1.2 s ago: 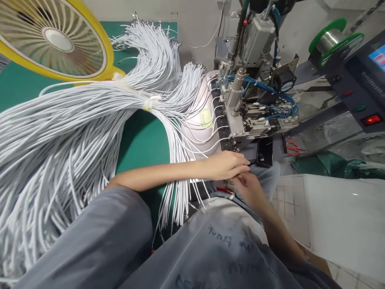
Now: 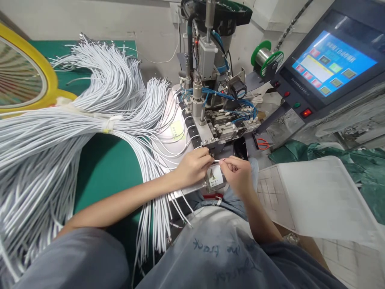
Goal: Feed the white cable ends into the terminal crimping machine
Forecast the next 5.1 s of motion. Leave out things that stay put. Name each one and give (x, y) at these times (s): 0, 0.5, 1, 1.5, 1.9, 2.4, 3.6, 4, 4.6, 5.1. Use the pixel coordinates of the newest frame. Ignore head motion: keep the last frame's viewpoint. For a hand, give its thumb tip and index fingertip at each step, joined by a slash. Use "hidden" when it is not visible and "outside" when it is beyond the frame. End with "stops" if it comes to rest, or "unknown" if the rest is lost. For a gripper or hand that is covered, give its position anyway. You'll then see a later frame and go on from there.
white cable: (215, 161) (217, 163) (216, 162) (211, 155) (211, 155) (210, 155) (192, 152) (187, 143) stops
white cable: hidden hidden hidden hidden hidden hidden (183, 206) (207, 181) (215, 157) (214, 157)
left hand: (212, 159)/(210, 166) (216, 165)/(220, 168) (215, 163)/(215, 167) (204, 159)/(207, 158) (203, 160)/(210, 157) (204, 160)/(209, 156) (191, 154)/(194, 155) (212, 163)/(208, 165) (213, 157)/(215, 160) (212, 159)/(215, 160)
right hand: (221, 160)/(222, 173) (221, 161)/(217, 165) (219, 158)/(219, 165) (215, 153)/(215, 155) (214, 154)/(215, 156) (214, 153)/(215, 155) (189, 199)/(190, 208) (206, 183)/(206, 188) (215, 156)/(216, 158) (216, 155)/(214, 159)

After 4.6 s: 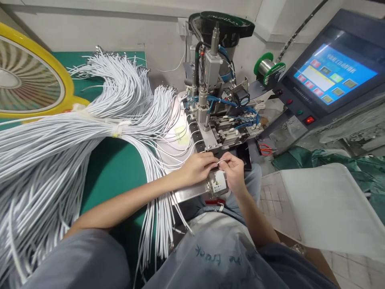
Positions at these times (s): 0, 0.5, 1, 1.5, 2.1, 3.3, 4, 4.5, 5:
white cable: (219, 162) (218, 162) (218, 160) (217, 159) (217, 158) (216, 159) (217, 160) (215, 159) (199, 156)
left hand: (217, 162)/(219, 165) (217, 163)/(219, 165) (212, 160)/(214, 161) (215, 162)/(215, 164) (208, 162)/(210, 164) (208, 165)/(213, 162) (208, 164)/(214, 162) (207, 164)/(213, 162) (199, 164)/(200, 167)
right hand: (219, 161)/(220, 163) (221, 160)/(219, 164) (220, 160)/(222, 167) (220, 158)/(220, 165) (222, 157)/(220, 159) (218, 158)/(219, 161) (219, 159)/(218, 161) (216, 157)/(219, 161) (227, 160)/(227, 166)

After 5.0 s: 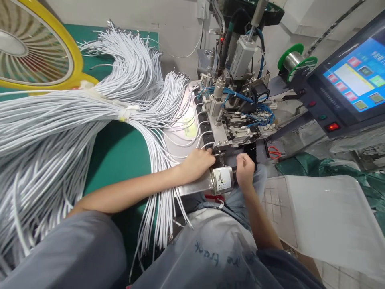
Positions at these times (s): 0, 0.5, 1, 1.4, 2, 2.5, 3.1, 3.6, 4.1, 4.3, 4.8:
white cable: (206, 150) (203, 150) (201, 141) stops
white cable: hidden (189, 202) (232, 163) (228, 161) (228, 159) (225, 156) stops
left hand: (205, 158)/(205, 162) (204, 155)/(206, 157) (229, 164)/(234, 162) (227, 162)/(232, 164) (222, 160)/(224, 162) (217, 160)/(222, 160) (211, 160)/(222, 157) stops
right hand: (235, 158)/(233, 164) (193, 205)/(191, 211) (234, 163)/(233, 161) (233, 159)/(229, 158) (231, 160)/(231, 171) (231, 156)/(228, 161) (225, 154)/(225, 158) stops

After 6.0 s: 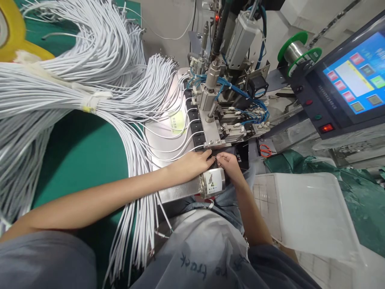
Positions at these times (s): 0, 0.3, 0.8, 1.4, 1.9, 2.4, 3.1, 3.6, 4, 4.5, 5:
white cable: (214, 157) (214, 156) (214, 157) (195, 151) (197, 154) (190, 140) stops
white cable: hidden hidden hidden hidden (192, 202) (222, 162) (222, 160) (220, 158) stops
left hand: (203, 162)/(212, 158) (203, 162)/(212, 158) (204, 162)/(212, 159) (191, 159)/(193, 162) (205, 173)/(203, 174) (214, 162)/(218, 165) (216, 162)/(220, 162) (216, 161)/(220, 162) (217, 160)/(220, 160) (212, 158)/(214, 159) (207, 162)/(207, 164)
right hand: (216, 156)/(217, 159) (216, 155)/(217, 157) (215, 155)/(216, 158) (228, 167)/(225, 175) (197, 199)/(197, 206) (224, 161)/(222, 159) (223, 159)/(219, 161) (221, 157)/(217, 159) (222, 155)/(218, 157) (221, 158)/(219, 161) (224, 159)/(220, 157)

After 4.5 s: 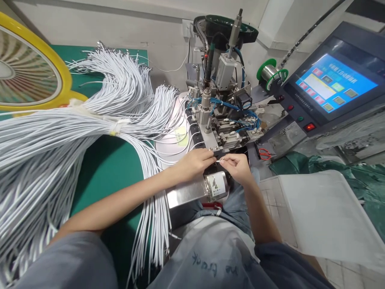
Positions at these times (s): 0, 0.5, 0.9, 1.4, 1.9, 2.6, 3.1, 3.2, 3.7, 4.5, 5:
white cable: (218, 161) (218, 162) (216, 163) (216, 163) (216, 164) (199, 157) (200, 159) (200, 159) (192, 149) stops
white cable: hidden hidden hidden hidden hidden hidden (170, 226) (176, 214) (213, 166) (215, 158) (214, 159)
left hand: (212, 161)/(214, 163) (210, 167)/(210, 169) (207, 167)/(211, 166) (208, 167)/(213, 164) (209, 168)/(213, 165) (198, 165)/(199, 168) (197, 162)/(199, 164) (197, 163)/(199, 165) (206, 169)/(208, 170) (212, 159)/(211, 163) (210, 159)/(207, 163)
right hand: (220, 161)/(219, 164) (224, 163)/(221, 162) (219, 162)/(219, 165) (217, 161)/(219, 165) (217, 161)/(219, 163) (229, 162)/(229, 170) (171, 221)/(176, 228) (180, 216)/(184, 224) (217, 165)/(218, 166) (217, 158)/(214, 160) (215, 158)/(215, 164)

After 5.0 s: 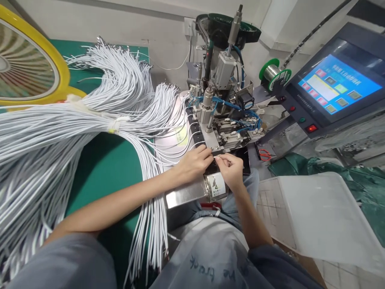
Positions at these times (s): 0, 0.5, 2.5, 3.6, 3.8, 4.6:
white cable: (215, 158) (217, 159) (201, 157) (194, 148) stops
left hand: (210, 158)/(207, 163) (208, 164)/(211, 165) (199, 166)/(198, 171) (220, 169)/(224, 166) (217, 164)/(220, 166) (219, 170)/(222, 172)
right hand: (216, 157)/(215, 164) (219, 160)/(216, 165) (225, 158)/(226, 164) (224, 168)/(227, 167) (228, 164)/(226, 161) (223, 165)/(220, 167)

